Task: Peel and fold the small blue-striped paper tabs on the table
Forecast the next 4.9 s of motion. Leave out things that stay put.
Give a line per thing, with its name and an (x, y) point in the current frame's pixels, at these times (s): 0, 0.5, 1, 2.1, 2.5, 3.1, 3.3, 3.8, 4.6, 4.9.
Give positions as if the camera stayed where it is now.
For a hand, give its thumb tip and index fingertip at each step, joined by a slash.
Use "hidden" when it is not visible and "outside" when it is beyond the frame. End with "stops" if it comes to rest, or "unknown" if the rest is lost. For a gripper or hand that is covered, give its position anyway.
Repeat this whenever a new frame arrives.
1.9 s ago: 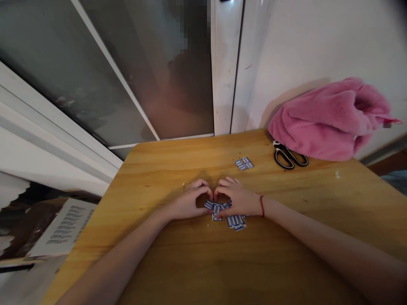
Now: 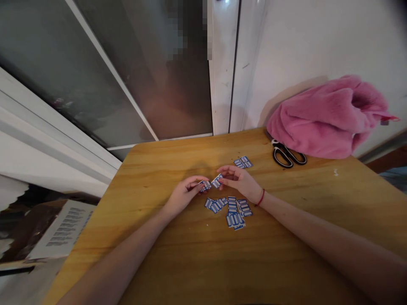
left hand: (206, 186)/(208, 181) (211, 194)/(211, 186) (208, 189)/(209, 184) (207, 191)/(213, 181) (208, 195)/(216, 188) (203, 184)/(202, 177) (203, 184)/(197, 182) (205, 186)/(204, 185) (209, 193)/(209, 190) (208, 193)/(212, 182)
right hand: (219, 181)/(219, 174) (213, 189)/(216, 183) (218, 193)/(219, 188) (218, 192)/(217, 187) (213, 190)/(218, 185) (214, 205)/(216, 197) (214, 214)/(216, 202) (216, 210)/(217, 202) (211, 191)/(215, 185) (212, 190)/(214, 191)

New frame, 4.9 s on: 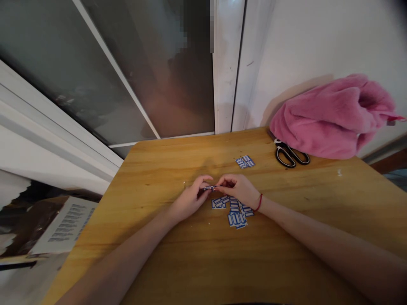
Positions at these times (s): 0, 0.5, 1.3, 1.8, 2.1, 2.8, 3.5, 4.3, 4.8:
left hand: (210, 192)/(214, 181) (210, 189)/(211, 191) (212, 191)/(212, 191) (210, 191)/(210, 192) (211, 191)/(211, 192) (212, 191)/(212, 191) (212, 191)/(212, 192) (211, 191)/(211, 192) (211, 191)/(208, 190)
right hand: (214, 189)/(216, 190) (216, 188)/(218, 187) (216, 189)/(216, 186) (217, 191)/(216, 189) (217, 191)/(216, 189) (217, 189)/(216, 188) (216, 189)/(217, 189) (220, 178)/(221, 180) (217, 182)/(219, 184)

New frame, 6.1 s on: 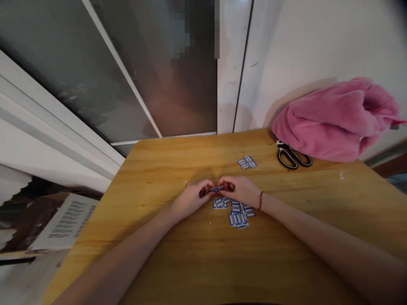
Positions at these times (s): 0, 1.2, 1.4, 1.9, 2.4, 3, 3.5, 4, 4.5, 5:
stack of blue-striped paper tabs: (216, 188) (215, 188) (215, 188) (215, 188) (215, 188) (214, 188) (214, 189) (241, 154) (259, 157) (257, 158)
left hand: (214, 193)/(214, 192) (214, 192)/(213, 193) (214, 191)/(213, 192) (213, 191)/(213, 192) (213, 192)/(213, 193) (212, 192)/(211, 195) (213, 191)/(210, 194) (208, 184)/(208, 181) (209, 187)/(211, 183) (210, 188)/(212, 184)
right hand: (220, 192)/(219, 189) (219, 191)/(220, 190) (219, 191)/(220, 190) (219, 190)/(219, 189) (219, 190)/(219, 189) (219, 191)/(220, 190) (220, 189)/(220, 189) (246, 154)/(245, 156) (261, 158)/(264, 161) (262, 161)/(263, 162)

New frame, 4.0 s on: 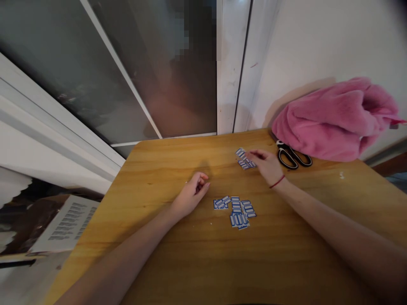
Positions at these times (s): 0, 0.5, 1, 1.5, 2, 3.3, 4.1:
stack of blue-striped paper tabs: (241, 154) (259, 157) (258, 158) stops
stack of blue-striped paper tabs: (248, 208) (248, 208) (248, 208) (248, 208) (248, 208) (241, 204) (229, 190)
left hand: (209, 184)/(209, 182) (210, 188)/(212, 183) (211, 189)/(213, 185) (211, 189)/(213, 186) (217, 200)/(217, 194) (215, 201)/(214, 197) (226, 224)/(235, 213)
right hand: (246, 154)/(246, 156) (261, 158)/(264, 161) (262, 161)/(263, 162) (261, 161)/(262, 160) (254, 161)/(252, 159) (231, 203)/(233, 199) (227, 198)/(224, 188)

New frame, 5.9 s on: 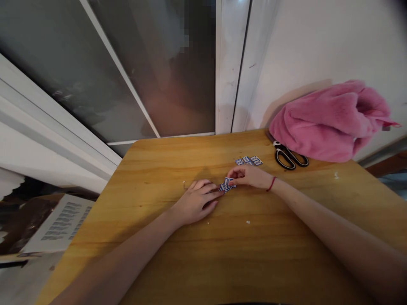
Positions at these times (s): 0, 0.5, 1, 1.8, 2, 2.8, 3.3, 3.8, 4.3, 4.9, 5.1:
stack of blue-striped paper tabs: (227, 185) (228, 188) (227, 187) (227, 184) (227, 184) (226, 189) (225, 190) (222, 184) (221, 180) stops
left hand: (216, 202)/(225, 194) (215, 200)/(225, 195) (215, 200)/(224, 195) (213, 198)/(224, 194) (212, 198)/(224, 194) (210, 200)/(224, 198) (210, 200)/(225, 197) (199, 184)/(209, 183) (206, 200)/(208, 189) (208, 197)/(206, 192) (207, 189)/(205, 188)
right hand: (228, 184)/(228, 181) (228, 187)/(228, 181) (229, 190)/(229, 184) (230, 182)/(227, 183) (229, 181)/(226, 183) (227, 192)/(223, 185) (227, 192)/(225, 187) (223, 188)/(223, 183) (222, 182)/(222, 184) (222, 179)/(221, 181) (221, 179)/(220, 180)

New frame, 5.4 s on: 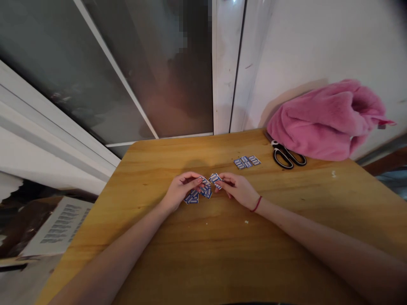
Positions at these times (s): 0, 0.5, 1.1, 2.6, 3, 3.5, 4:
stack of blue-striped paper tabs: (216, 180) (213, 184) (212, 186) (217, 178) (217, 178) (214, 187) (212, 188)
left hand: (202, 180)/(203, 180) (206, 184)/(201, 184) (206, 183)/(202, 185) (205, 191)/(206, 185) (205, 188)/(205, 188) stops
right hand: (217, 181)/(214, 182) (216, 185)/(207, 182) (214, 187)/(205, 185) (219, 177)/(213, 177) (219, 177)/(213, 178) (216, 184)/(214, 186) (215, 187)/(208, 185)

